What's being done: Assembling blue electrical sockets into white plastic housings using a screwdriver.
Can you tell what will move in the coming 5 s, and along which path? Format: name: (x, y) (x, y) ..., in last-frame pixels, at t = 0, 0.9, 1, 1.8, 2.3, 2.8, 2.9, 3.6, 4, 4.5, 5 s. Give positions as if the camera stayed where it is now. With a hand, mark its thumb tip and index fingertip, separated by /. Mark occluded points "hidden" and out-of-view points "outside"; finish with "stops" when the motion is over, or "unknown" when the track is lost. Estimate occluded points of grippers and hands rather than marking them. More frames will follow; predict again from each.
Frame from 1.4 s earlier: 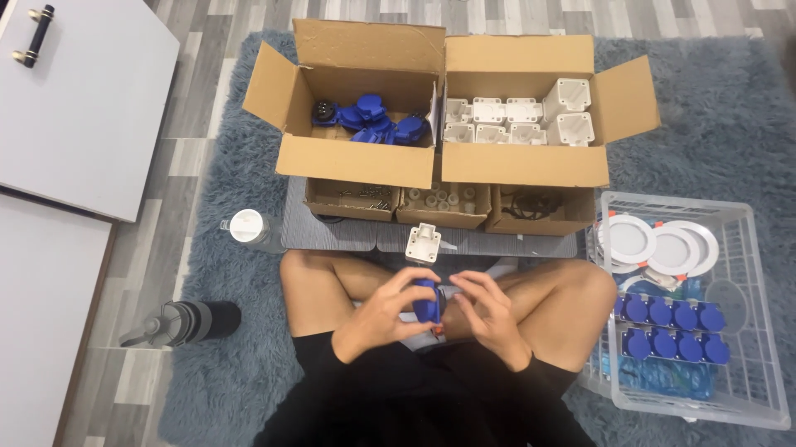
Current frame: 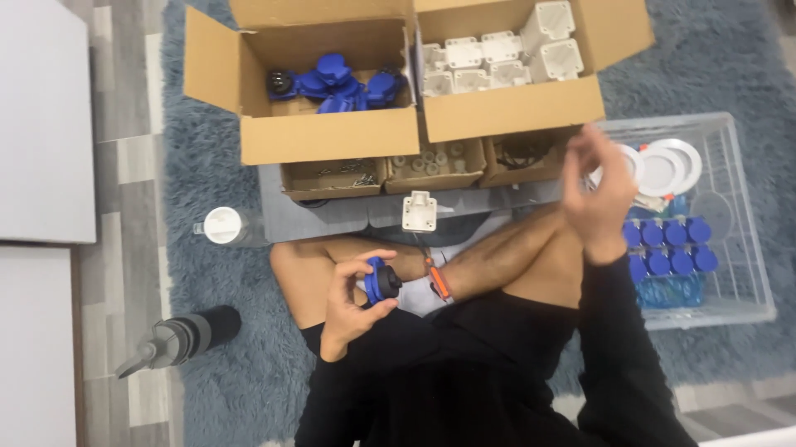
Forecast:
blue and black electrical socket: (382, 281) (367, 273) (365, 272) (376, 280) (378, 286) (382, 281) (381, 274) (384, 264) (388, 265) (395, 257) (395, 241)
orange-handled screwdriver: (434, 272) (435, 258) (441, 262) (467, 281) (467, 282) (468, 289) (465, 286) (467, 277) (474, 279) (479, 277) (474, 269)
left hand: (400, 301)/(371, 274) (364, 283)/(359, 263) (358, 280)/(357, 259) (384, 276)/(388, 266) (393, 275)/(392, 277) (406, 274)/(395, 275) (405, 265)/(393, 268) (414, 260)/(397, 260) (425, 264)/(402, 258) (430, 255)/(410, 249) (426, 240)/(404, 241)
right hand: (571, 150)/(581, 129) (442, 278)/(439, 260) (454, 273)/(450, 258) (490, 292)/(491, 278) (489, 292)/(491, 280) (488, 294)/(485, 284) (486, 299)/(488, 282) (487, 291)/(495, 277) (499, 286)/(500, 277) (499, 295)/(507, 278) (497, 279)/(500, 269)

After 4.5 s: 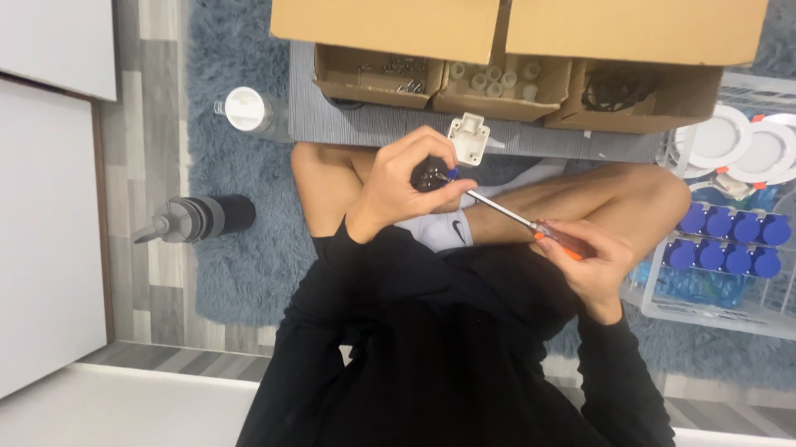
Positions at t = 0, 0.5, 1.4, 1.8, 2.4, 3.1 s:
blue and black electrical socket: (432, 175) (435, 156) (412, 159) (414, 159) (427, 158) (422, 160)
orange-handled screwdriver: (520, 220) (515, 209) (491, 211) (492, 213) (501, 215) (491, 218)
left hand: (474, 182)/(451, 169) (473, 162)/(445, 158) (442, 154)/(432, 157) (442, 153)/(431, 157) (453, 148)/(438, 155) (453, 151)/(438, 161)
right hand: (534, 244)/(550, 228) (538, 226)/(547, 216) (512, 234)/(519, 214) (514, 237)/(520, 217) (524, 239)/(530, 219) (508, 241)/(514, 221)

